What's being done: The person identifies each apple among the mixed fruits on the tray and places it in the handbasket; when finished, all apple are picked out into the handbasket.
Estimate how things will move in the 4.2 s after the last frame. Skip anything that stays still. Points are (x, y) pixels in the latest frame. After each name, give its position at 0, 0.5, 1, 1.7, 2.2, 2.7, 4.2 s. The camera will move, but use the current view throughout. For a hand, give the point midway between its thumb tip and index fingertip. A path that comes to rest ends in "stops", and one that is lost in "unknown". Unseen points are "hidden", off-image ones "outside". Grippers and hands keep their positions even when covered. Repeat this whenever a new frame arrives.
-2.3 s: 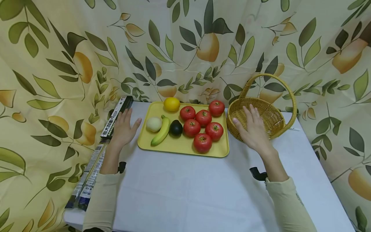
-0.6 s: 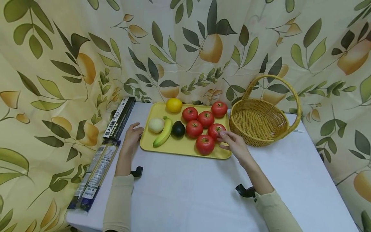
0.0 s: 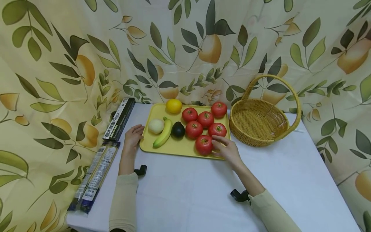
red apple: (204, 145) (203, 145) (203, 145) (208, 138) (217, 127) (221, 121) (237, 107)
right hand: (219, 138) (213, 138) (213, 139) (221, 132) (229, 121) (234, 113) (249, 101)

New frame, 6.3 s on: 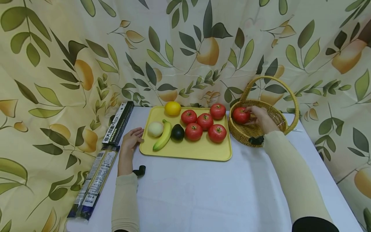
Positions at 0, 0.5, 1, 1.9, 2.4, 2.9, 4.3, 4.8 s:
red apple: (217, 133) (217, 133) (217, 133) (217, 133) (217, 133) (211, 136) (221, 126) (231, 121)

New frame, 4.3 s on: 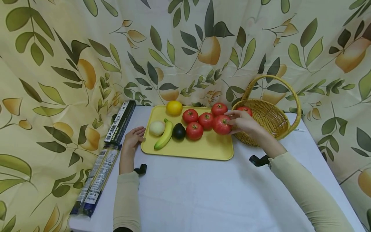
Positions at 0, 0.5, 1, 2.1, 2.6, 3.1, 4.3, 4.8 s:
red apple: (222, 125) (232, 120) (240, 118) (243, 122) (241, 117) stops
right hand: (232, 119) (242, 114) (250, 113) (252, 117) (253, 116) (256, 110) (228, 112) (221, 115)

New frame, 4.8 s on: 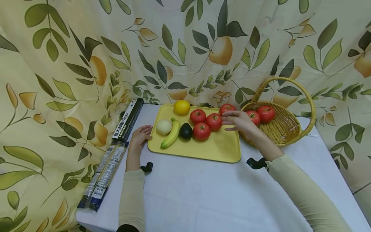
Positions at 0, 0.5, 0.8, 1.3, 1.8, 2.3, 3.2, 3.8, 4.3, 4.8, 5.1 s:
red apple: (201, 131) (201, 131) (201, 131) (201, 131) (201, 132) (201, 132) (204, 130) (211, 126) (219, 123) (227, 122) (232, 122)
right hand: (230, 117) (223, 120) (219, 123) (216, 124) (211, 126) (210, 125) (215, 124) (221, 119) (229, 117) (238, 116) (242, 115)

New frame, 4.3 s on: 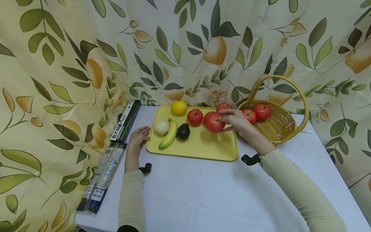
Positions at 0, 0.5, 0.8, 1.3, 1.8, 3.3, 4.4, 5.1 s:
red apple: (215, 122) (223, 121) (229, 121) (235, 121) (240, 121) (251, 122) (247, 121) (246, 120)
right hand: (225, 116) (233, 115) (238, 114) (244, 114) (250, 114) (262, 116) stops

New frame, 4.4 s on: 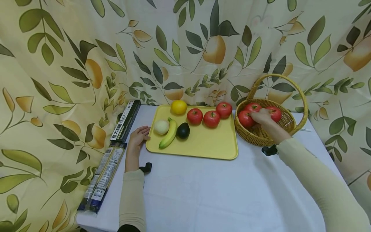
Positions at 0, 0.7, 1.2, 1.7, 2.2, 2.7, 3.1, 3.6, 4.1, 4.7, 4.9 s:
right hand: (263, 114) (263, 113) (260, 112) (254, 107) (241, 108) (229, 111) (224, 113) (219, 116) (218, 119) (225, 115) (227, 114)

